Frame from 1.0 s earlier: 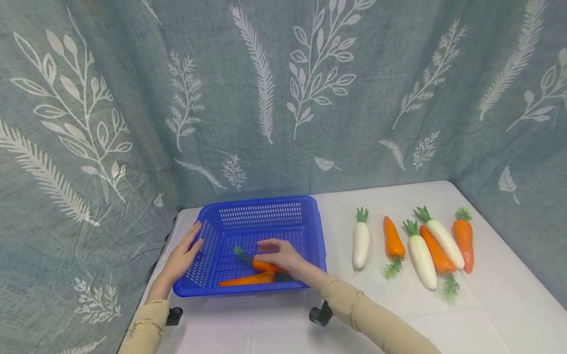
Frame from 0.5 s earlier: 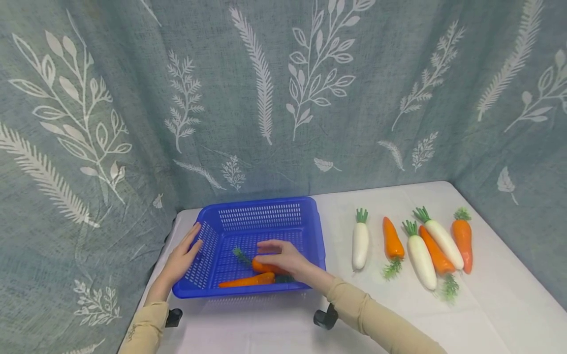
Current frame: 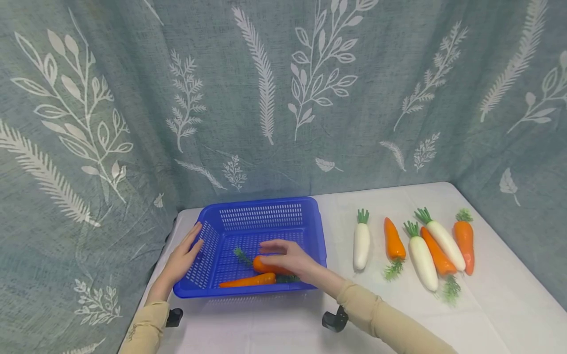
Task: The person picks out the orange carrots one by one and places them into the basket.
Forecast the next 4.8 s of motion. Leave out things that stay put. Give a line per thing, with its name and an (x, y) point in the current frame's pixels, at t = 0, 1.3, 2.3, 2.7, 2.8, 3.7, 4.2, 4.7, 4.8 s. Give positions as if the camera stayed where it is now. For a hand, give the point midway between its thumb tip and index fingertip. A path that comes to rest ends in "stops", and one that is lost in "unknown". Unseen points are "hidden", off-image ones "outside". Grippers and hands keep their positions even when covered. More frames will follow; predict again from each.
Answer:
right hand: (250, 250) (284, 239) (328, 226) (347, 220) (352, 219) (374, 222) (374, 228) unknown

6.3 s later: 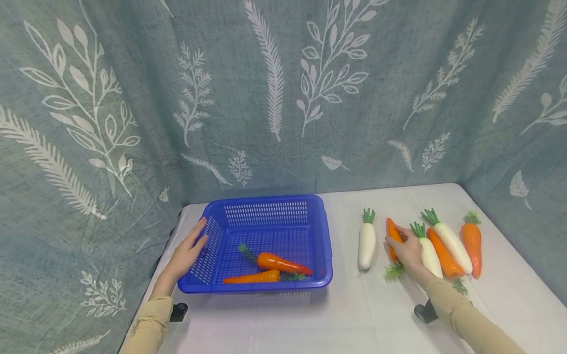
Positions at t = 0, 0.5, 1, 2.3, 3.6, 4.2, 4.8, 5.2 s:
short orange carrot: (394, 240) (393, 239) (392, 239) (387, 225) (350, 223) (332, 223) (312, 225) (301, 228)

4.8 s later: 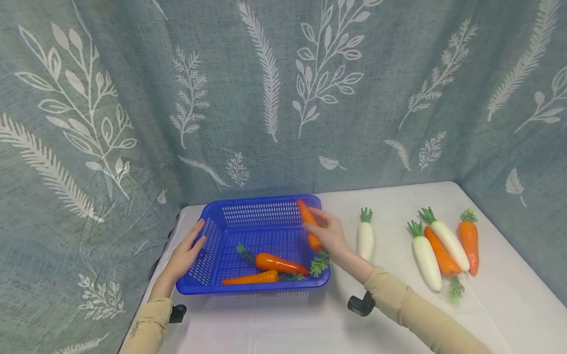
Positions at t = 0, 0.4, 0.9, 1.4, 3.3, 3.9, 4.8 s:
short orange carrot: (310, 227) (298, 230) (288, 234) (284, 240) (282, 248) hidden hidden
right hand: (295, 215) (284, 219) (274, 223) (270, 229) (264, 232) (258, 230) (257, 232)

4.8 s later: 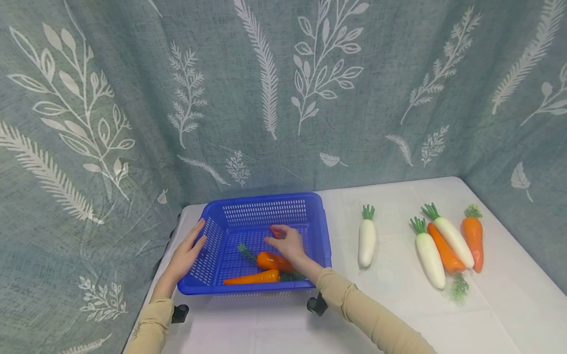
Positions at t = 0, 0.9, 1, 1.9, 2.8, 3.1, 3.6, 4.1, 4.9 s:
right hand: (258, 231) (259, 232) (259, 232) (266, 228) (304, 215) (323, 215) (356, 215) (393, 213) (416, 228)

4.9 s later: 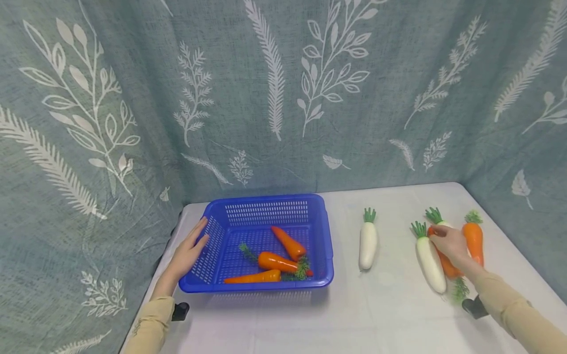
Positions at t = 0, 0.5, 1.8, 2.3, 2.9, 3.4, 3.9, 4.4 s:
thick orange carrot: (447, 254) (445, 255) (446, 256) (447, 253) (446, 246) (443, 240) (434, 237) (420, 232)
right hand: (417, 231) (416, 237) (415, 236) (415, 233) (417, 225) (415, 218) (404, 216) (392, 213)

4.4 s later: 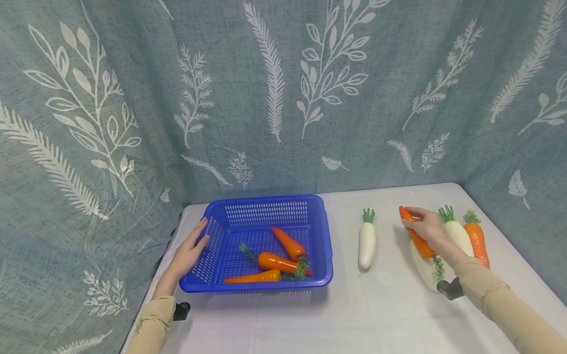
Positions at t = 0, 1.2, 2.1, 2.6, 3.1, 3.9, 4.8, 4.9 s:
thick orange carrot: (417, 234) (389, 230) (354, 226) (335, 225) (313, 229) (287, 234) (277, 249) (276, 251)
right hand: (390, 213) (361, 208) (328, 205) (309, 203) (289, 208) (268, 211) (257, 228) (255, 229)

